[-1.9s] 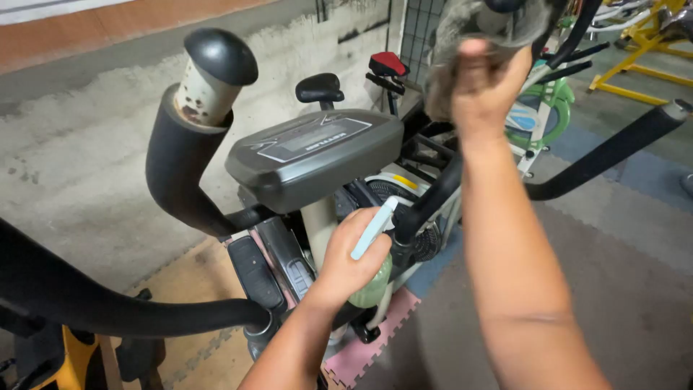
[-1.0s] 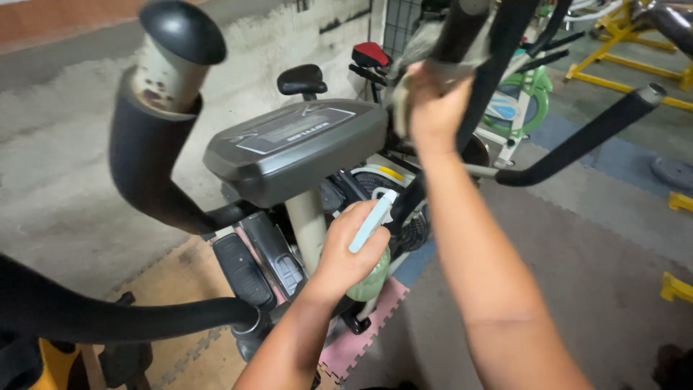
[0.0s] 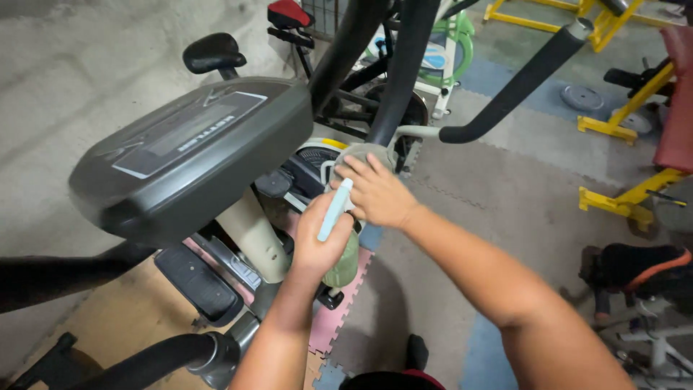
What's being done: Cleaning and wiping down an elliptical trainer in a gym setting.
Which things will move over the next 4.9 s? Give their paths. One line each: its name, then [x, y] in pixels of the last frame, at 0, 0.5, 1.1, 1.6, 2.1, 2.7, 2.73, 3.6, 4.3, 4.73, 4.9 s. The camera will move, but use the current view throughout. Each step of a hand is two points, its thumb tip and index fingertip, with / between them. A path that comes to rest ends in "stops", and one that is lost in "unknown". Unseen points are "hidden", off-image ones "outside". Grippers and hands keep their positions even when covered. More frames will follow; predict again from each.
green spray bottle: [340, 251] [323, 254] [315, 258] [316, 259] [317, 258] [331, 254] [331, 258] [361, 239] [356, 226] [353, 226] [351, 229]
gray cleaning cloth: [363, 160] [356, 192] [348, 195] [346, 170] [384, 236] [370, 139] [374, 135] [339, 204] [358, 173] [370, 140] [371, 126]
left hand: [345, 217]/[345, 193] [323, 217]/[324, 196] [318, 220]/[314, 200] [318, 223]/[314, 206] [319, 221]/[318, 205] [332, 224]/[329, 206] [331, 225]/[329, 206] [349, 214]/[333, 196] [354, 196]/[352, 176] [367, 193]/[369, 180] [364, 194]/[365, 177]
right hand: [352, 212]/[333, 183] [337, 221]/[333, 203] [334, 226]/[327, 210] [336, 202]/[331, 184] [404, 221]/[397, 228] [410, 119]/[383, 115] [410, 117]/[383, 113] [345, 213]/[342, 203] [352, 202]/[342, 183] [367, 173]/[355, 157] [374, 167]/[359, 148]

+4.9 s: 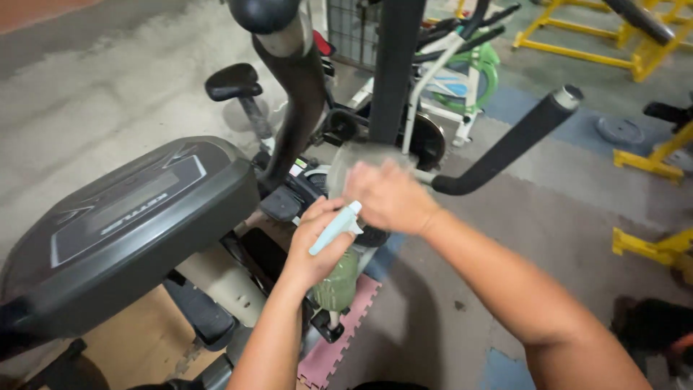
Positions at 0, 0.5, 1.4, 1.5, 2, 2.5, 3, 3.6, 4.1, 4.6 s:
green spray bottle: [335, 271] [325, 269] [334, 258] [338, 257] [347, 254] [344, 257] [332, 259] [333, 260] [346, 262] [352, 260]
gray cleaning cloth: [363, 166] [372, 149] [395, 109] [389, 110] [398, 104] [405, 126] [402, 128] [399, 22] outside outside
left hand: [350, 236]/[352, 218] [341, 238]/[348, 220] [371, 223]/[370, 209] [372, 223]/[374, 207] [376, 216]/[377, 203] [366, 214]/[369, 198] [362, 218]/[362, 204] [361, 218]/[360, 203] [371, 214]/[366, 200] [378, 207]/[371, 196]
right hand: [364, 206]/[349, 188] [365, 192]/[351, 170] [379, 166]/[361, 141] [375, 165]/[362, 139] [374, 165]/[362, 136] [366, 175]/[366, 153] [376, 175]/[375, 158] [369, 53]/[431, 7] outside [374, 33]/outside

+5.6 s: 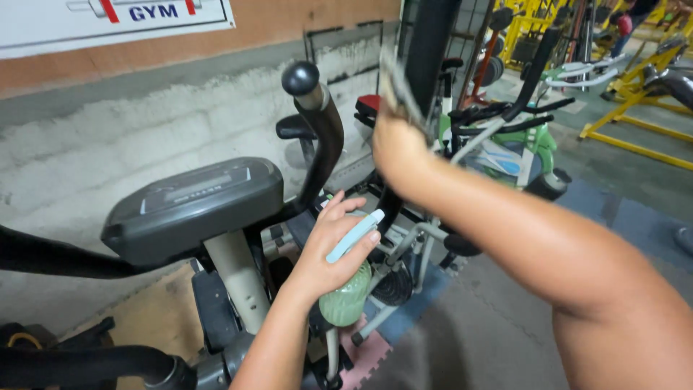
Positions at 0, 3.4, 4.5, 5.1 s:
green spray bottle: [346, 283] [345, 280] [353, 299] [357, 326]
gray cleaning cloth: [403, 95] [421, 36] [377, 136] [364, 155]
left hand: [375, 240]/[374, 228] [362, 237]/[361, 227] [367, 253]/[364, 247] [368, 277]/[364, 270]
right hand: [393, 150]/[392, 130] [401, 19]/[417, 8] [372, 116]/[382, 104] [346, 145]/[363, 132]

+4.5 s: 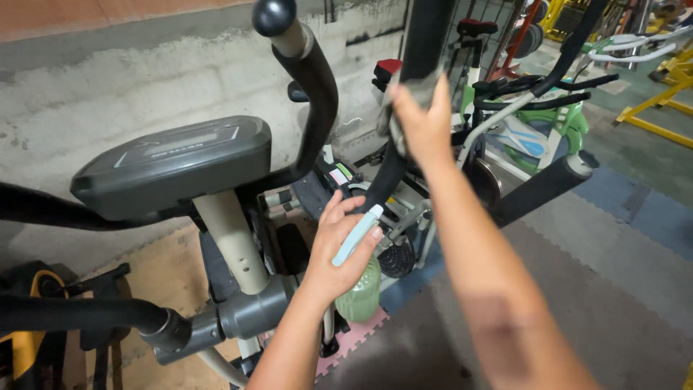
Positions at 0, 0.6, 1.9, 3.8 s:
green spray bottle: [358, 280] [360, 307] [324, 295] [467, 108]
gray cleaning cloth: [403, 108] [386, 128] hidden outside
left hand: [378, 234]/[375, 227] [377, 259]/[373, 251] [351, 245]/[349, 234] [480, 26]/[460, 39]
right hand: [400, 85]/[412, 71] [368, 115]/[388, 102] unknown

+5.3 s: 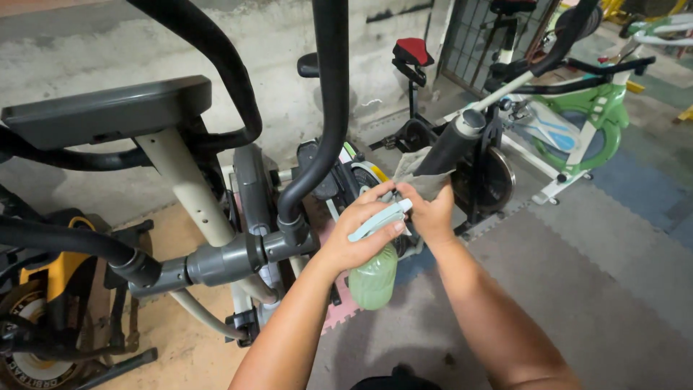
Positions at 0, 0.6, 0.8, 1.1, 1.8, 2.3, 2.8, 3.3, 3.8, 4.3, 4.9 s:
green spray bottle: [372, 265] [371, 279] [393, 276] [453, 263] [462, 264] [408, 297] [411, 287] [430, 289] [473, 242] [507, 196] [489, 221]
gray cleaning cloth: [420, 175] [448, 139] [443, 138] [465, 134] [414, 117] [369, 203] [383, 199] [380, 215] [387, 210] stops
black foam handlebar with silver cap: [444, 152] [425, 166] [434, 163] [431, 164] [423, 166] [367, 173] [390, 176] [353, 205] [358, 195] [419, 163] [397, 188]
left hand: [399, 230]/[401, 221] [399, 243]/[401, 232] [416, 243]/[414, 230] [462, 229]/[454, 216] [462, 224]/[449, 212] [402, 256]/[393, 248] [403, 253]/[394, 247] [411, 263]/[398, 256] [455, 223]/[441, 213] [493, 161]/[477, 152] [473, 198]/[460, 190]
right hand: [406, 183]/[422, 166] [479, 141]/[448, 123] [441, 156]/[439, 125] [471, 120]/[445, 131] [447, 91]/[397, 111] [360, 217]/[357, 189] [422, 198]/[365, 195] [393, 239]/[368, 212] [396, 230]/[377, 212] [405, 209]/[381, 208] [401, 224]/[377, 218]

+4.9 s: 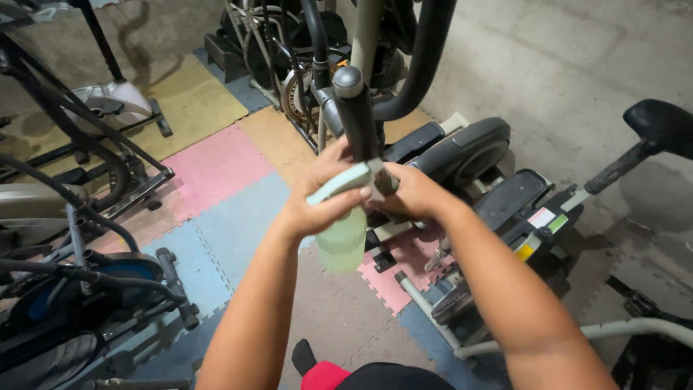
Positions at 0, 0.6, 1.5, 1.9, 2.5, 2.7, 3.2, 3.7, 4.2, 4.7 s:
green spray bottle: [342, 225] [359, 247] [354, 239] [326, 221] [288, 199] [273, 206] [272, 209] [314, 213] [314, 168] [286, 125]
gray cleaning cloth: [386, 182] [399, 154] [454, 143] [382, 121] [391, 154] [384, 136] [318, 71] [425, 107] [384, 133] [402, 100]
black foam handlebar with silver cap: [360, 130] [367, 122] [367, 122] [386, 120] [420, 128] [405, 128] [288, 139] [400, 146] [400, 131] [355, 127]
left hand: [361, 197]/[368, 182] [375, 218]/[378, 208] [362, 207]/[366, 198] [339, 185]/[344, 178] [312, 173]/[322, 165] [302, 182]/[311, 176] [297, 186]/[309, 178] [342, 188]/[352, 180] [342, 161]/[355, 149] [305, 124]/[317, 121]
right hand: [371, 197]/[372, 175] [393, 157]/[396, 176] [466, 147]/[453, 145] [352, 119]/[381, 96] [373, 146]/[400, 136] [373, 118]/[396, 111] [303, 69]/[312, 83] [401, 129]/[421, 115] [371, 128]/[400, 113] [391, 88]/[419, 100]

